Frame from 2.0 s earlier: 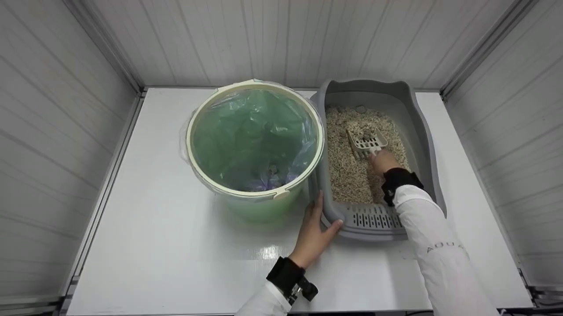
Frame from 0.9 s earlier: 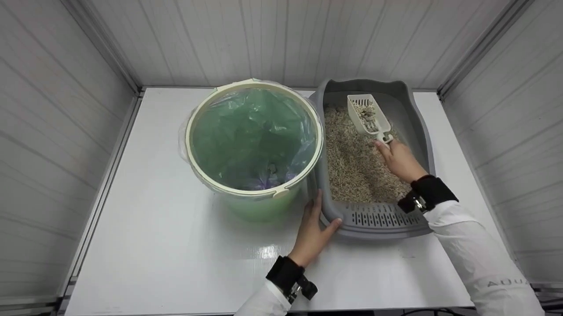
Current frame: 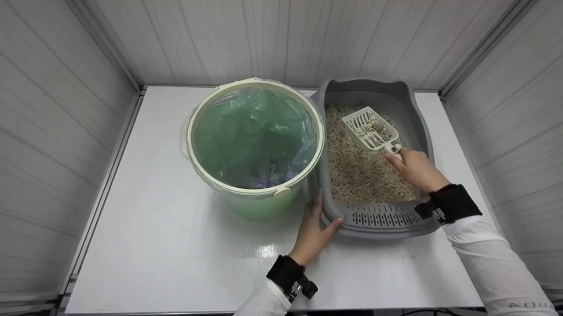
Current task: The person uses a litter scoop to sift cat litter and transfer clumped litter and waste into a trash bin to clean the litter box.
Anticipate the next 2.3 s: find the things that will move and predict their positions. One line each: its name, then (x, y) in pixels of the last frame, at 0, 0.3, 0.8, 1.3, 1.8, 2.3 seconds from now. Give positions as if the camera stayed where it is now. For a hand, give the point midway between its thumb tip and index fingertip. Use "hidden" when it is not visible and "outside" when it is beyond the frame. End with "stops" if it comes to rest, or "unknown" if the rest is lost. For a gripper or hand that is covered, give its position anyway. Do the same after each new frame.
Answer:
white slotted litter scoop: (373, 131) (371, 137) (371, 143) (372, 142) (374, 140) (361, 111)
right hand: (388, 158) (391, 162) (391, 168) (389, 167) (395, 164) (390, 138)

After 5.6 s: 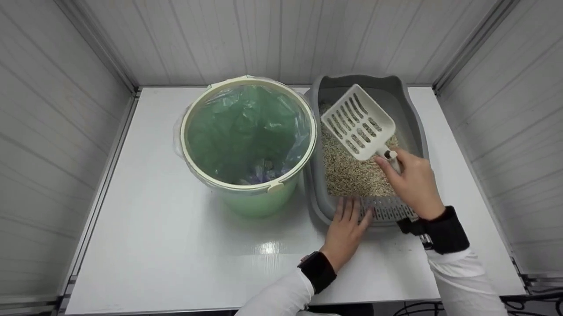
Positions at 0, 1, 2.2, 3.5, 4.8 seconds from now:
white slotted litter scoop: hidden (405, 176) (421, 163) (383, 174) (409, 172)

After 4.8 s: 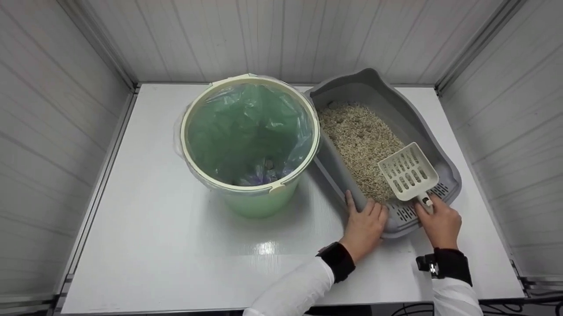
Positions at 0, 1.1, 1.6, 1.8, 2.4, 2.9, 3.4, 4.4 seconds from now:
white slotted litter scoop: (410, 174) (411, 173) (411, 173) (411, 174) (412, 173) (420, 169) (423, 165) (386, 175)
green trash bin with plastic liner: (251, 141) (251, 141) (234, 134) stops
left hand: (381, 221) (328, 178) (318, 172) (322, 168) (331, 155) (338, 162) (349, 176) (325, 167)
right hand: (420, 203) (418, 203) (418, 205) (418, 204) (419, 204) (429, 199) (438, 193) (391, 212)

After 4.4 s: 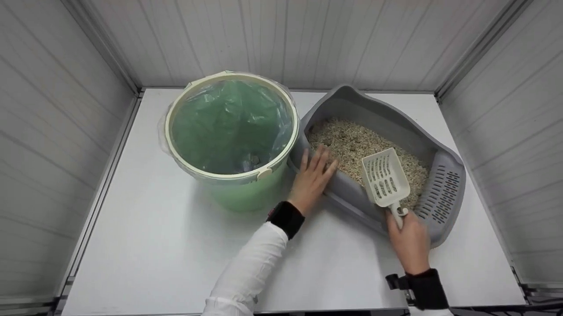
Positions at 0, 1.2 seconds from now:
white slotted litter scoop: (386, 180) (397, 190)
left hand: (325, 171) (330, 185)
right hand: (391, 217) (404, 213)

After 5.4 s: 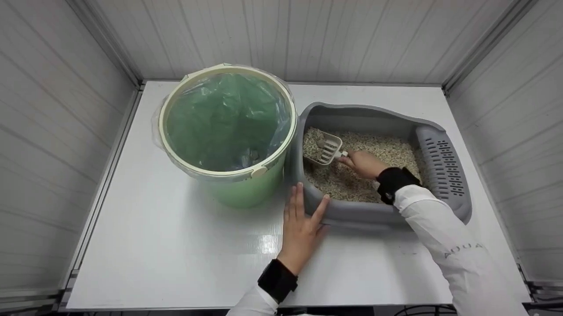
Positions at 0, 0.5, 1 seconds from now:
white slotted litter scoop: (323, 148) (341, 136) (345, 134)
right hand: (341, 161) (360, 157) (368, 152)

